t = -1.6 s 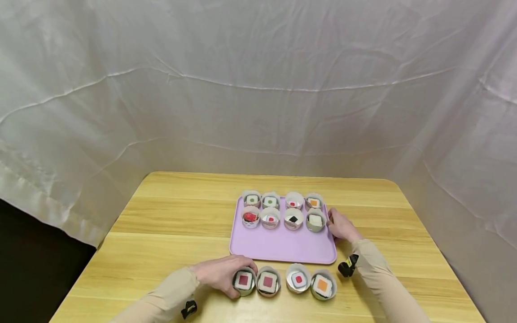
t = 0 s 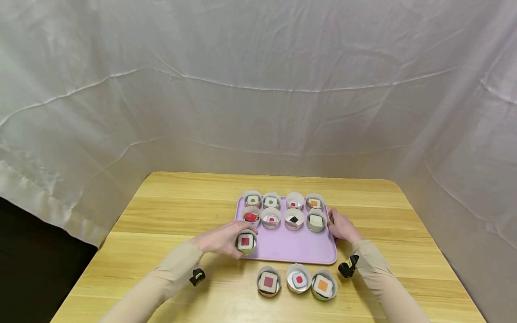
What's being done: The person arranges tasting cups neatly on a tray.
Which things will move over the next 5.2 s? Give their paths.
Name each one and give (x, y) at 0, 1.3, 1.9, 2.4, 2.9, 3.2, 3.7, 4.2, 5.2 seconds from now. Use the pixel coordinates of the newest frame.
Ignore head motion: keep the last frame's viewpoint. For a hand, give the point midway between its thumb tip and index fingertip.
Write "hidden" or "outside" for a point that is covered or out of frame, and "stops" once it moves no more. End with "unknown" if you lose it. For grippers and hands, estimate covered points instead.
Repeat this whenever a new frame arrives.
left hand: (251, 245) (253, 243) (253, 244) (253, 241) (253, 240) (253, 239) (254, 238) (256, 240) (257, 258)

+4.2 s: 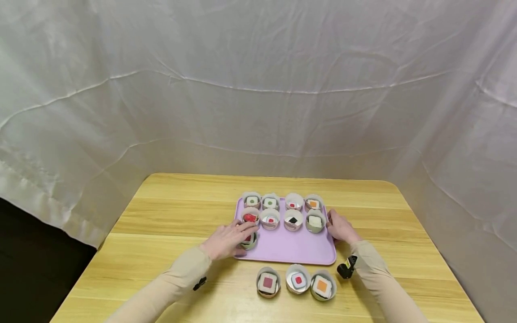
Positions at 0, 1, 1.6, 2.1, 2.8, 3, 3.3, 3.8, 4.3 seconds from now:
cup with maroon-centered sushi: (268, 283) (268, 283) (268, 283) (268, 283) (268, 283) (268, 283) (269, 282) (268, 278) (269, 267)
left hand: (255, 241) (257, 258) (268, 275) (275, 276) (278, 278) (277, 277) (277, 276) (276, 272) (276, 261)

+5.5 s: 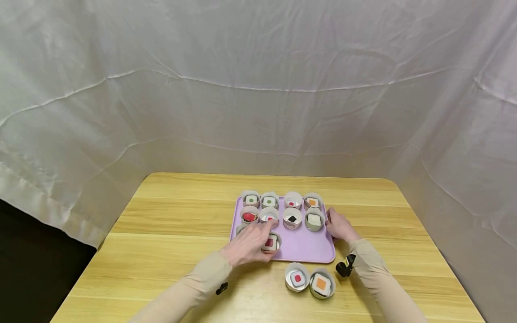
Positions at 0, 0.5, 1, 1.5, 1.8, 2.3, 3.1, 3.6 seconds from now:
left hand: (277, 240) (275, 238) (274, 236) (273, 236) (273, 234) (274, 231) (275, 229) unknown

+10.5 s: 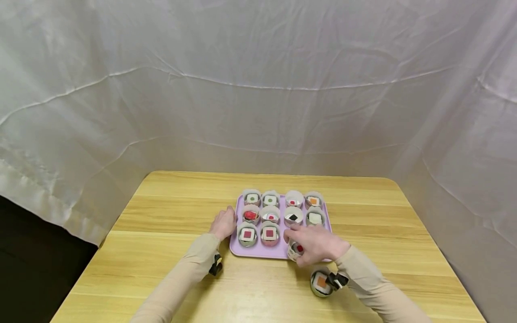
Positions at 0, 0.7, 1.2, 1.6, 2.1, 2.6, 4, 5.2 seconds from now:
cup with red-centered white sushi: (297, 249) (295, 232) (294, 229) (294, 230) (294, 234) stops
right hand: (295, 252) (291, 234) (290, 232) (290, 232) (289, 232) (289, 233) (292, 232) (308, 272)

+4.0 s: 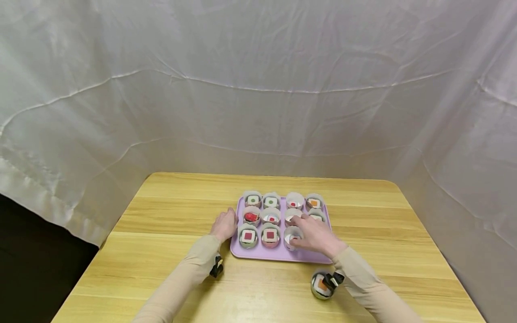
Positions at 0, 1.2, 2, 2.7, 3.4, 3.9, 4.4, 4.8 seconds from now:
cup with orange-centered sushi: (323, 285) (323, 285) (322, 284) (321, 281) (322, 263) (321, 248) (321, 244) (318, 242)
right hand: (293, 234) (308, 274) (314, 289) (318, 285) (317, 264) (317, 248) (317, 245) (318, 244)

